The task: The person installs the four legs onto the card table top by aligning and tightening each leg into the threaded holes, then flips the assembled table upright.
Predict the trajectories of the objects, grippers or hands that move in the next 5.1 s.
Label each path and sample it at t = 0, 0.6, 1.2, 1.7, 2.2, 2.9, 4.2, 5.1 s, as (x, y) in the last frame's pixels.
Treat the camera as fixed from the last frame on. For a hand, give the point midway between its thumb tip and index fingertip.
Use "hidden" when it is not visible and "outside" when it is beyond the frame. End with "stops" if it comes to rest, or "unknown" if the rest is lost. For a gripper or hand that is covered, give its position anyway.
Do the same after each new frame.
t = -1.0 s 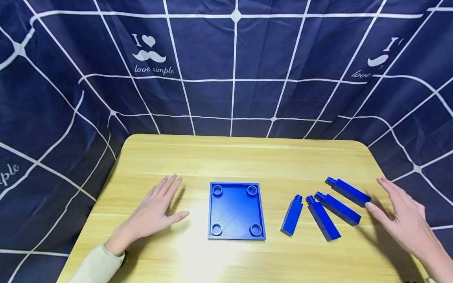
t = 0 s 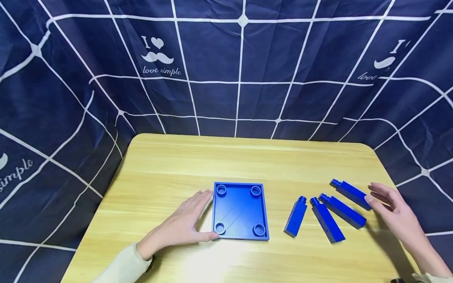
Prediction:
blue plastic table leg: (353, 195) (354, 194) (355, 196) (355, 196) (360, 191) (369, 183) (324, 178) (318, 174)
right hand: (377, 192) (375, 197) (370, 207) (372, 205) unknown

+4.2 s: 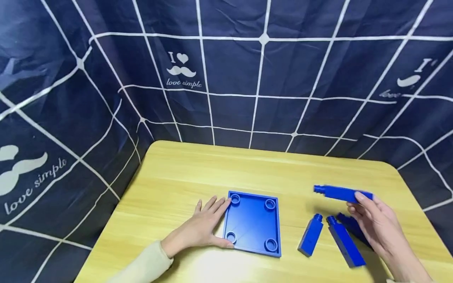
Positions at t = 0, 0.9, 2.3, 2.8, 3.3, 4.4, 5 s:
blue plastic table leg: (343, 194) (337, 190) (292, 187) (275, 181) (254, 179) (239, 185) (235, 188)
right hand: (364, 196) (359, 196) (307, 181) (289, 176) (267, 174) (248, 178) (244, 183)

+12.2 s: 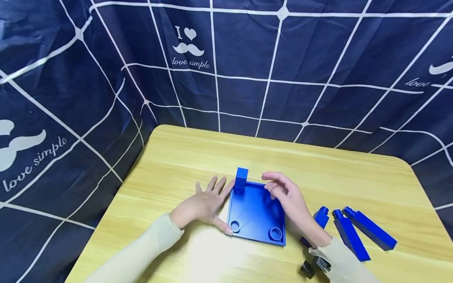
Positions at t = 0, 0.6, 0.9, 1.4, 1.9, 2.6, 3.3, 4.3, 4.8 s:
blue plastic table leg: (371, 229) (371, 229) (371, 229) (371, 229) (371, 229) (361, 226) (364, 223) (376, 207) (379, 199)
right hand: (274, 181) (307, 191) (335, 196) (372, 216) (391, 223) (385, 232) (387, 235) (408, 219) (414, 208)

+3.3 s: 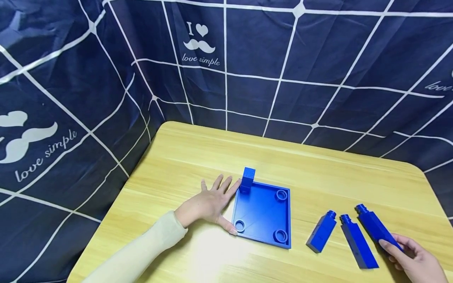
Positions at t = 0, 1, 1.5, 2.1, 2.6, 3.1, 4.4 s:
blue plastic table leg: (379, 231) (396, 216) (401, 208) (389, 203) (364, 196) (350, 204) (298, 194)
right hand: (397, 243) (422, 227) (429, 217) (414, 203) (391, 194) (365, 186) (310, 182)

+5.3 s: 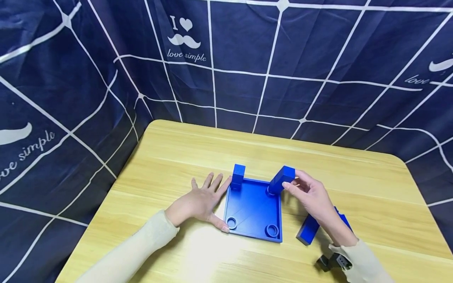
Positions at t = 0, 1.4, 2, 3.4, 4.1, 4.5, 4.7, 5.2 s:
right hand: (292, 180) (287, 187) (289, 186) (286, 188) (287, 189) (283, 185) (287, 190) (289, 191)

